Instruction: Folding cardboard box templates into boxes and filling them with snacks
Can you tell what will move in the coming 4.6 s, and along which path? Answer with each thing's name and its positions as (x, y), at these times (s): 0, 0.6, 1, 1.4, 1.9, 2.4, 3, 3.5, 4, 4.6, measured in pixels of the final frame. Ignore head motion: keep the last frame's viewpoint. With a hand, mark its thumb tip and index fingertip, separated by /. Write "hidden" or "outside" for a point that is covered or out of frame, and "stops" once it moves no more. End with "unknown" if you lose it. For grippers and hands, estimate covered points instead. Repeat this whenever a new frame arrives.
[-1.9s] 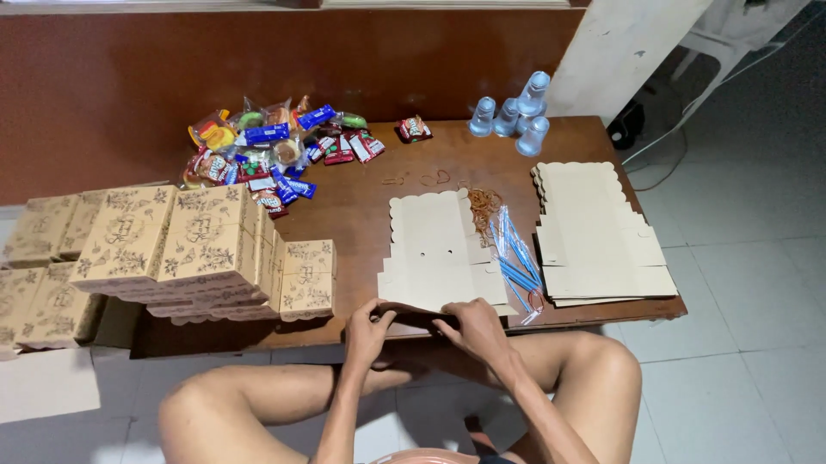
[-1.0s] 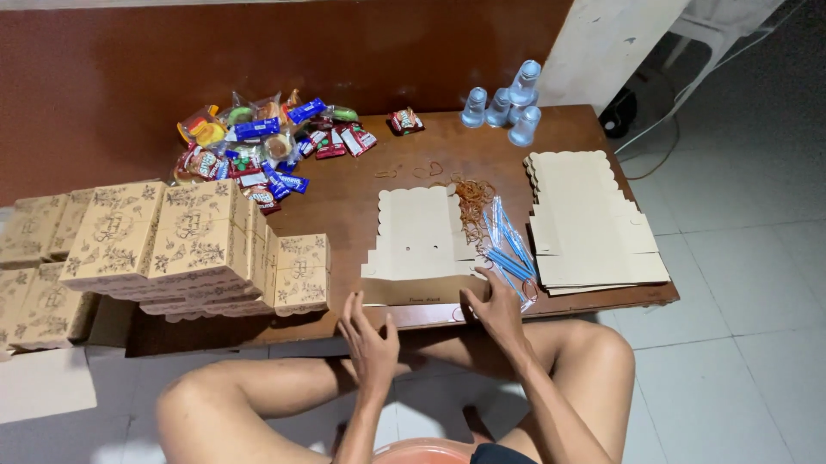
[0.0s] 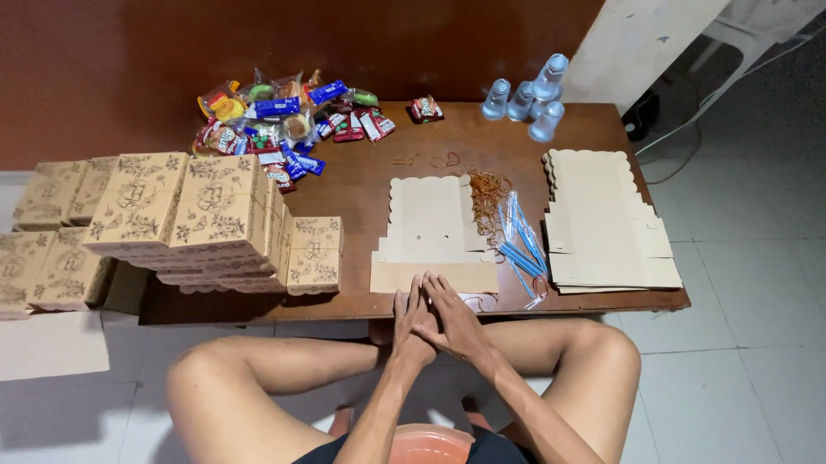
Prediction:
left hand: (437, 329)/(443, 288) (432, 322)/(411, 285) (453, 328)/(448, 288) (418, 309)/(410, 288) (458, 307)/(443, 290) (427, 307)/(426, 294) (454, 303)/(445, 292) (428, 302)/(426, 292) (422, 308)/(421, 292) (426, 311)/(421, 293)
right hand: (412, 329)/(422, 280) (443, 291)/(446, 274) (454, 286)/(451, 274) stops

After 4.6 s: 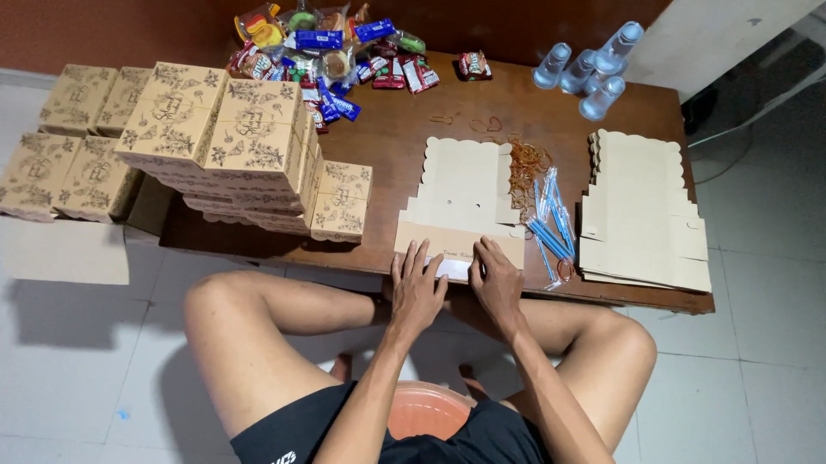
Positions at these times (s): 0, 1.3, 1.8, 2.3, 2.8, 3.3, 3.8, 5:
left hand: (446, 276)/(442, 257) (446, 276)/(442, 257) (446, 275)/(442, 257) (484, 301)/(480, 262) (435, 287)/(432, 255) (427, 296)/(430, 255) (426, 293)/(430, 257) (425, 285)/(430, 261)
right hand: (477, 259)/(474, 244) (461, 259)/(468, 238) (487, 253)/(495, 235) (484, 257)/(483, 236) (484, 255)/(483, 235) (469, 261)/(481, 232) (478, 263)/(486, 242) (433, 295)/(435, 263)

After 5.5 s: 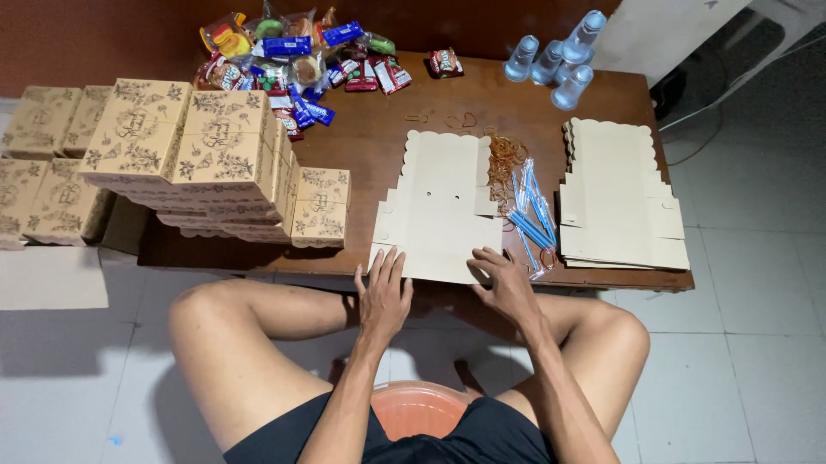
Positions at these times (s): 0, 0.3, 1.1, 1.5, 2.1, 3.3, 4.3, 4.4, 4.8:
cardboard box template being folded: (441, 210) (438, 210) (450, 237) (447, 271) (494, 211) (439, 226) (429, 217) stops
left hand: (408, 280)/(405, 256) (415, 283)/(407, 256) (408, 272)/(409, 282) (399, 265)/(400, 275) (399, 235)/(371, 217) (410, 291)/(407, 290) (405, 267)/(387, 231) (421, 271)/(413, 234) (442, 265)/(437, 227)
right hand: (475, 287)/(466, 262) (485, 275)/(474, 259) (545, 261)/(587, 217) (528, 263)/(525, 250) (533, 265)/(534, 268) (454, 303)/(453, 296) (467, 244)/(470, 244) (465, 240)/(469, 230) (439, 246)/(448, 222)

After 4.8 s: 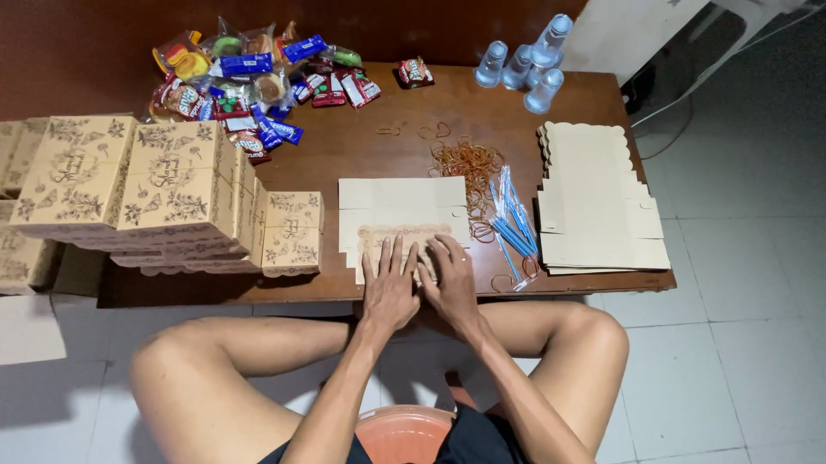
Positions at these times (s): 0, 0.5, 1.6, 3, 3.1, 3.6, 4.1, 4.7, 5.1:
cardboard box template being folded: (404, 232) (398, 219) (403, 220) (403, 221) (405, 221) (416, 223) (425, 210) (419, 214) (415, 223)
left hand: (423, 285)/(416, 246) (418, 278)/(407, 234) (394, 298)/(376, 248) (402, 272)/(353, 223) (400, 272)/(344, 223) (400, 273)/(339, 224) (406, 274)/(370, 226) (414, 284)/(400, 243) (401, 286)/(393, 256)
right hand: (418, 267)/(426, 241) (378, 277)/(392, 232) (391, 285)/(419, 239) (426, 257)/(430, 230) (433, 262)/(433, 237) (453, 268)/(454, 258) (451, 190)/(470, 161) (427, 213)/(448, 185) (369, 287)/(388, 237)

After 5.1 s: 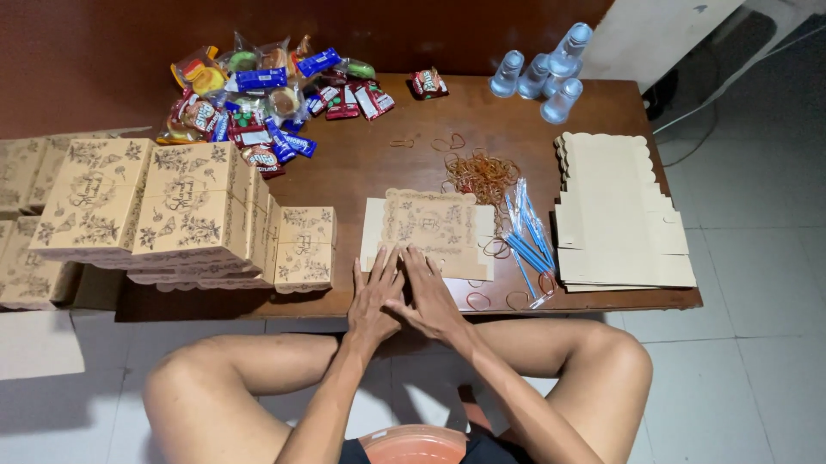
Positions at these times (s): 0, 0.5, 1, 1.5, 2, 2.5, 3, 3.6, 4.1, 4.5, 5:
cardboard box template being folded: (429, 237) (429, 236) (426, 235) (409, 233) (404, 231) stops
brown rubber band: (479, 300) (479, 300) (483, 296) (486, 293) (489, 289) (485, 270) (488, 234) (490, 194) hidden hidden hidden
left hand: (414, 301)/(406, 269) (418, 300)/(411, 260) (421, 295)/(409, 258) (418, 289)/(392, 253) (422, 292)/(400, 255) stops
right hand: (381, 303)/(401, 252) (396, 305)/(419, 254) (443, 279)/(455, 243) (488, 274)/(496, 250) (491, 304)/(495, 302) (486, 263)/(492, 265) (478, 275)/(485, 274) (491, 189)/(497, 188) (494, 261)/(497, 254) (495, 256)/(502, 253) (494, 199)/(501, 196)

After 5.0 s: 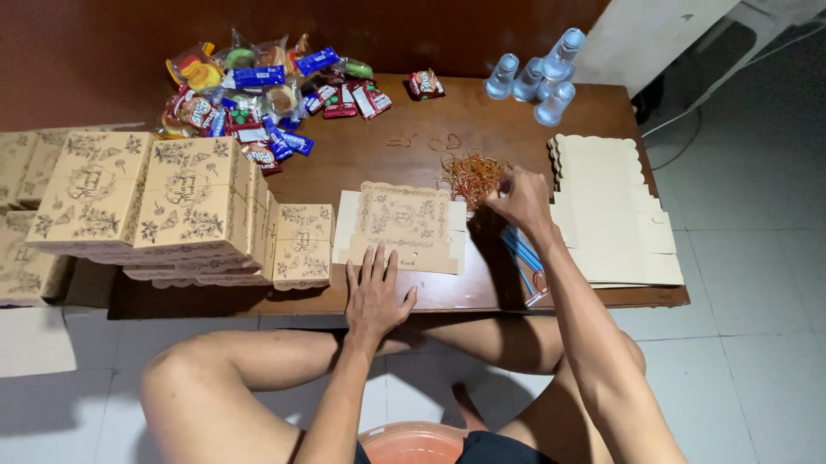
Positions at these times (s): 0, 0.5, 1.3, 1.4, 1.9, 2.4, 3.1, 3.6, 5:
bunch of blue wrapped straws: (520, 246) (520, 246) (520, 246) (520, 246) (520, 246) (520, 246) (526, 231) (512, 218) (516, 222)
brown rubber band: hidden hidden (510, 291) (509, 288) (503, 200) hidden hidden hidden hidden
red rubber band: (539, 281) (539, 281) (539, 281) (539, 281) (539, 281) (540, 275) (542, 267) (540, 203) hidden
right hand: (490, 198)/(497, 195) (509, 224)/(507, 221) (513, 292)/(520, 291) (511, 286)/(518, 285) (504, 196)/(504, 192) (538, 271)/(541, 267) (535, 265)/(541, 271) (542, 200)/(546, 207) (527, 216)/(528, 216)

